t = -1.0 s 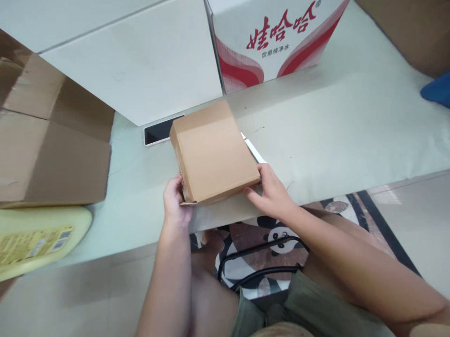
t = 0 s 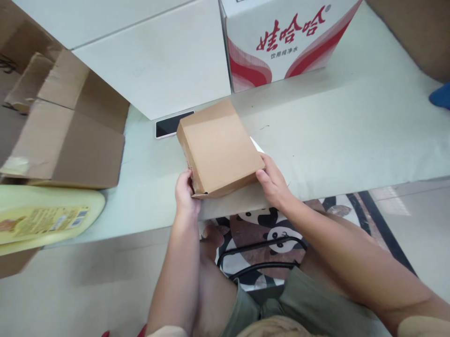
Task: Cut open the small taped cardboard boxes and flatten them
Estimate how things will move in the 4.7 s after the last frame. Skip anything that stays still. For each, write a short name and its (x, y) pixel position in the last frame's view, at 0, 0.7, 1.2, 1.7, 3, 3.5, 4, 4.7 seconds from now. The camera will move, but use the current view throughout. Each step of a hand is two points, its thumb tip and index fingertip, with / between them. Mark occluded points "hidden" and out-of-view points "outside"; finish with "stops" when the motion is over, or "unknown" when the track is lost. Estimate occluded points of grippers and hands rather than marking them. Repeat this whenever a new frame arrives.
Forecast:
small brown cardboard box: (219, 150) (224, 146) (207, 145) (195, 148) (189, 135) (209, 141) (215, 155) (235, 137)
left hand: (190, 170)/(196, 169) (193, 165)/(196, 161) (181, 154)/(182, 153) (173, 171)/(161, 162) (170, 169)/(163, 158) (183, 164)/(185, 161) (177, 163)/(189, 170) (185, 183)/(191, 166)
right hand: (254, 169)/(252, 156) (261, 166)/(259, 148) (256, 160)/(252, 149) (273, 162)/(250, 147) (252, 155)/(249, 152) (272, 142)/(252, 146) (259, 164)/(249, 142) (269, 140)/(252, 148)

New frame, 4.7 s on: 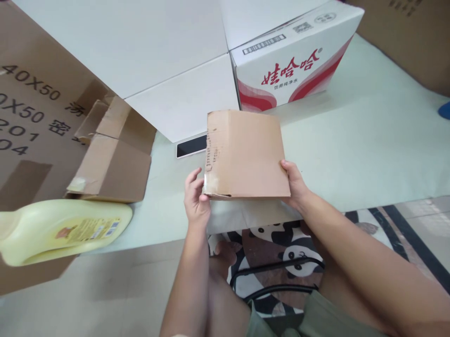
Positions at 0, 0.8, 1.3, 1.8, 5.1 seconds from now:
small brown cardboard box: (246, 156) (233, 187) (235, 181) (238, 175) (242, 187)
left hand: (205, 197)/(209, 182) (203, 184)/(193, 177) unknown
right hand: (278, 158)/(262, 164) (269, 167)/(256, 176) unknown

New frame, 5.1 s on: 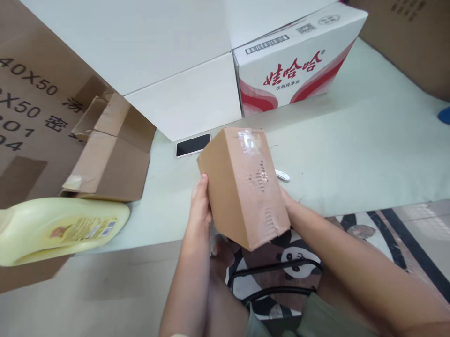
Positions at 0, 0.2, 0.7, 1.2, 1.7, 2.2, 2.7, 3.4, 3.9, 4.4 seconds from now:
small brown cardboard box: (243, 187) (231, 175) (224, 169) (224, 173) (207, 156) (218, 151) (217, 152) (197, 148) (215, 168) (220, 170)
left hand: (203, 175)/(215, 177) (195, 174)/(203, 174) (194, 178)/(210, 176) (194, 177)/(205, 171) (193, 181)/(205, 174) (222, 188)/(196, 167) (203, 185)/(185, 170) (188, 178)/(163, 167) (207, 178)/(196, 165) (197, 188)/(206, 186)
right hand: (256, 177)/(253, 189) (270, 168)/(247, 174) (261, 191)/(240, 182) (260, 188)/(241, 178) (261, 182)/(247, 169) (263, 185)/(261, 165) (262, 176)/(263, 153) (286, 163)/(277, 161) (251, 184)/(251, 174) (250, 190)/(254, 185)

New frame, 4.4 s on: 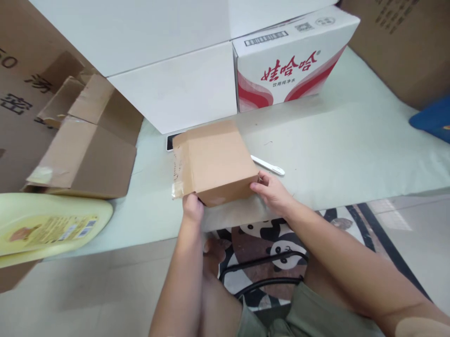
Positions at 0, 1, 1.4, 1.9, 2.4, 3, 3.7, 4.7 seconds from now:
left hand: (191, 184)/(200, 182) (194, 189)/(194, 173) (201, 189)/(196, 173) (197, 184)/(190, 162) (205, 186)/(198, 166) (202, 185)/(190, 162) (199, 184)/(191, 165) (197, 180)/(187, 167)
right hand: (248, 185)/(251, 181) (249, 195)/(243, 164) (253, 184)/(250, 168) (265, 172)/(257, 161) (269, 172)/(257, 163) (264, 172)/(256, 170) (261, 174)/(252, 172) (258, 180)/(250, 165)

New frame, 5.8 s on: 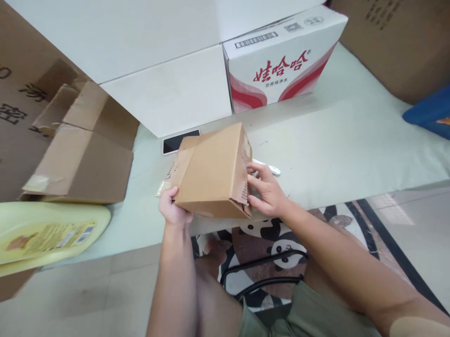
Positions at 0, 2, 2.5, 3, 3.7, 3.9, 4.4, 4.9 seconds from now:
small brown cardboard box: (211, 173) (223, 175) (208, 175) (199, 174) (204, 171) (205, 169) (202, 167) hidden
white utility knife: (266, 167) (266, 167) (248, 161) (259, 149) (251, 153) (250, 156) (245, 160) (266, 153)
right hand: (247, 197)/(236, 179) (237, 182)/(232, 161) (257, 169)/(256, 163) (266, 159)/(265, 158) (261, 157)/(251, 159) (258, 159)/(248, 161) (248, 167)/(237, 170) (270, 163)/(262, 151)

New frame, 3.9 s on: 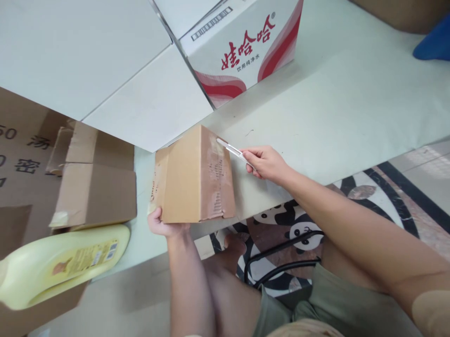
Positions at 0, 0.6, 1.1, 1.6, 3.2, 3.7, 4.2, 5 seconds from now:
small brown cardboard box: (192, 176) (190, 174) hidden hidden hidden hidden hidden (204, 180)
white utility knife: (236, 152) (228, 158) (250, 145) (254, 144) (253, 132) (245, 148) (243, 148) (240, 148)
right hand: (241, 153)/(233, 157) (232, 165)/(223, 169) (256, 154)/(246, 143) (234, 182)/(215, 177) (252, 145)/(247, 138) (243, 153)/(233, 136) stops

